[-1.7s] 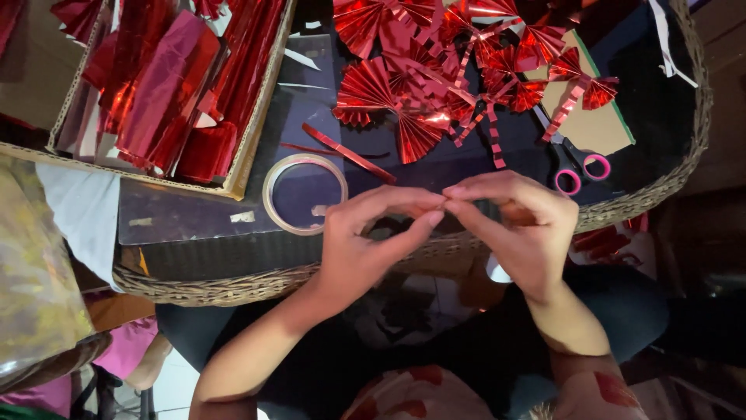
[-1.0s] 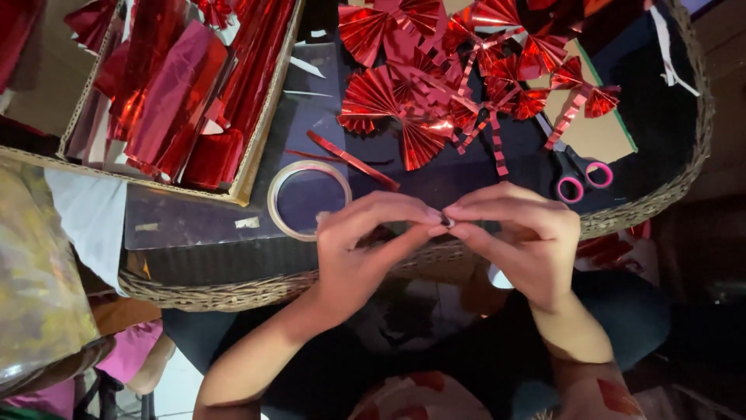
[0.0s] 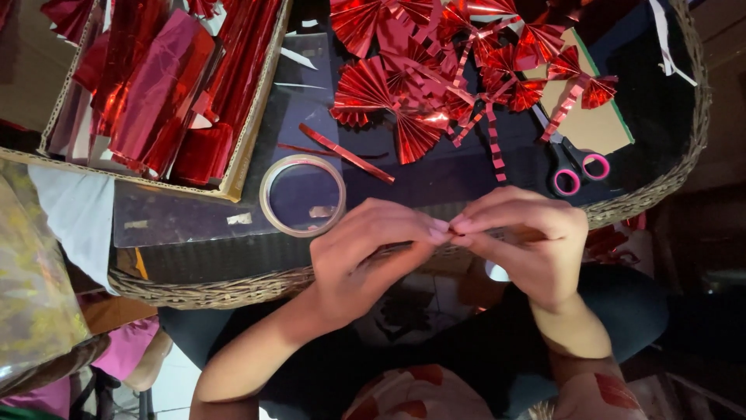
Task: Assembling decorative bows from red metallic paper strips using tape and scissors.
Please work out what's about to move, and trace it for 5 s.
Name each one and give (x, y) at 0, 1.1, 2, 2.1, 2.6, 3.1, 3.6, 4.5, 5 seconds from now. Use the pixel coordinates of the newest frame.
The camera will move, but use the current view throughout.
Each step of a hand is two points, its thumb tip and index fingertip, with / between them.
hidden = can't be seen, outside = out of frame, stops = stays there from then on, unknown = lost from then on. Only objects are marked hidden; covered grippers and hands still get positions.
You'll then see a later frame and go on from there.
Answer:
small pleated red foil strip: (451, 232) (459, 235) (458, 244) (458, 245) (450, 250) (459, 239) (458, 240) (456, 244) (454, 252)
left hand: (444, 239)/(446, 233) (451, 252)/(449, 238) (442, 260)/(450, 242) (445, 261)/(450, 241) (464, 265)/(458, 236) (457, 247)/(458, 235) (451, 247)/(457, 236) (450, 259)/(452, 235) (451, 269)/(442, 241)
right hand: (449, 237)/(458, 231) (455, 243)/(465, 228) (456, 258)/(470, 247) (454, 261)/(465, 250) (462, 253)/(473, 246) (460, 240)/(470, 233) (458, 241)/(464, 233) (462, 240)/(466, 241) (459, 245)/(463, 248)

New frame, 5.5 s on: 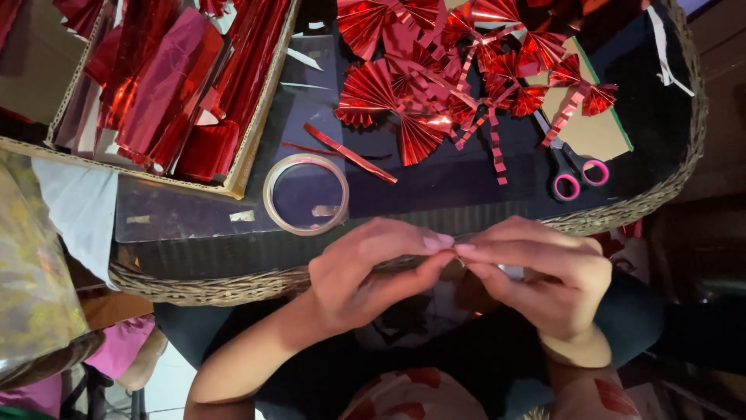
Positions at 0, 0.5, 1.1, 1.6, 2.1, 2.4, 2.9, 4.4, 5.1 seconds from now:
small pleated red foil strip: (456, 254) (459, 260) (456, 254) (460, 265) (465, 254) (467, 253) (468, 258) (448, 222) (441, 208)
left hand: (448, 265)/(439, 238) (454, 272)/(439, 247) (453, 269)/(437, 257) (452, 279)/(437, 262) (449, 270)/(449, 256) (451, 270)/(449, 257) (454, 275)/(451, 256) (440, 238)/(438, 224) (422, 222)/(408, 218)
right hand: (463, 258)/(465, 257) (464, 270)/(471, 256) (473, 243)/(469, 245) (467, 270)/(472, 257) (465, 262)/(477, 246) (467, 256)/(480, 242) (469, 264)/(477, 258) (453, 230)/(455, 216) (455, 216)/(486, 197)

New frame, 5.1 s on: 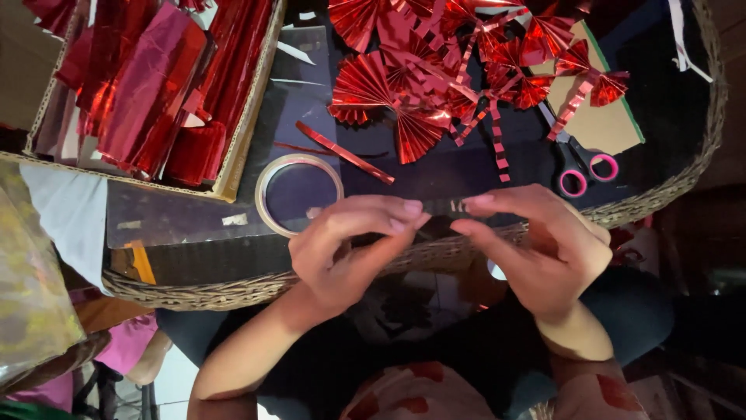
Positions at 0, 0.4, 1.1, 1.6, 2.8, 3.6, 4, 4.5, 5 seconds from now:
small pleated red foil strip: (437, 213) (450, 233) (448, 251) (450, 260) (444, 260) (453, 259) (456, 252) (456, 251) (458, 259)
left hand: (418, 230)/(402, 227) (410, 260)/(408, 254) (418, 294)/(416, 277) (410, 284)/(411, 272) (429, 282)/(400, 260) (440, 289)/(420, 269) (432, 278)/(428, 267) (428, 272)/(419, 255) (448, 290)/(449, 252)
right hand: (454, 220)/(486, 201) (453, 234)/(474, 205) (452, 260)/(464, 233) (456, 262)/(456, 248) (456, 275)/(456, 263) (456, 264)/(469, 245) (459, 250)/(470, 238) (459, 254)/(478, 242) (467, 252)/(482, 244)

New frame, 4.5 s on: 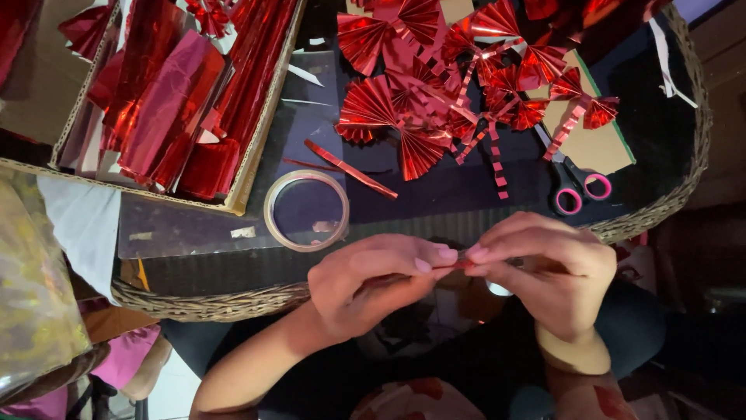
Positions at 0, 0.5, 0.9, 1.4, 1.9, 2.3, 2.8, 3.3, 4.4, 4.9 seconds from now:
small pleated red foil strip: (459, 265) (461, 272) (464, 261) (456, 264) (454, 263) (449, 255) (456, 266) (467, 264) (465, 250) (480, 249)
left hand: (433, 284)/(425, 268) (452, 302)/(454, 265) (446, 286)/(445, 265) (441, 280)/(443, 271) (445, 277)/(443, 270) (436, 266)/(432, 259) (439, 273)/(439, 264) (449, 284)/(449, 276) (445, 261)/(453, 252) (465, 255)/(473, 246)
right hand: (462, 268)/(479, 257) (469, 266)/(483, 259) (470, 253)/(478, 247) (460, 262)/(463, 251) (460, 266)/(465, 256) (453, 265)/(453, 250) (464, 276)/(460, 263) (458, 267)/(470, 257) (465, 253)/(478, 237) (477, 252)/(488, 243)

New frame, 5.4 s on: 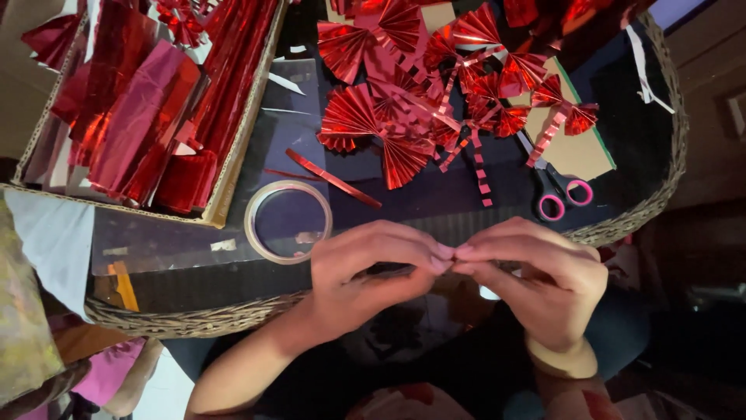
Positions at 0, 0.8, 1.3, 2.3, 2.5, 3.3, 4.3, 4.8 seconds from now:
small pleated red foil strip: (452, 260) (429, 240) (426, 197) (406, 112) (393, 144) (387, 149) (392, 160) (389, 156)
left hand: (440, 272)/(441, 266) (414, 254)/(406, 237) (407, 218)/(410, 208) (406, 116)/(405, 101) (386, 159)/(383, 143) (376, 159)/(378, 150) (377, 165)/(378, 157) (375, 156)/(372, 144)
right hand: (455, 261)/(466, 251) (426, 244)/(449, 231) (434, 198)/(443, 186) (406, 106)/(414, 95) (394, 143)/(403, 137) (399, 161)/(397, 133) (404, 161)/(402, 145) (400, 174)/(402, 151)

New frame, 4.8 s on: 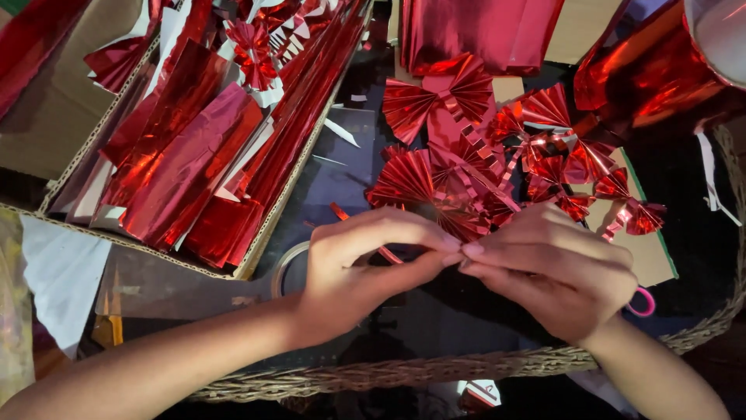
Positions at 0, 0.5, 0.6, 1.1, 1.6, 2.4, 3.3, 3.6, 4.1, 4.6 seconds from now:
left hand: (448, 254)/(451, 243) (449, 269)/(457, 252) (450, 271)/(459, 249) (457, 272)/(465, 258) (448, 254)/(456, 245) (443, 255)/(452, 249) (444, 257)/(453, 244) (449, 266)/(459, 251) (451, 272)/(464, 259) (449, 259)/(458, 243)
right hand: (467, 271)/(476, 248) (468, 265)/(482, 238) (469, 263)/(482, 239) (473, 259)/(491, 234) (476, 261)/(482, 239) (475, 257)/(472, 238) (461, 262)/(478, 238) (471, 255)/(480, 233) (476, 247)/(485, 236) (466, 259)/(481, 233)

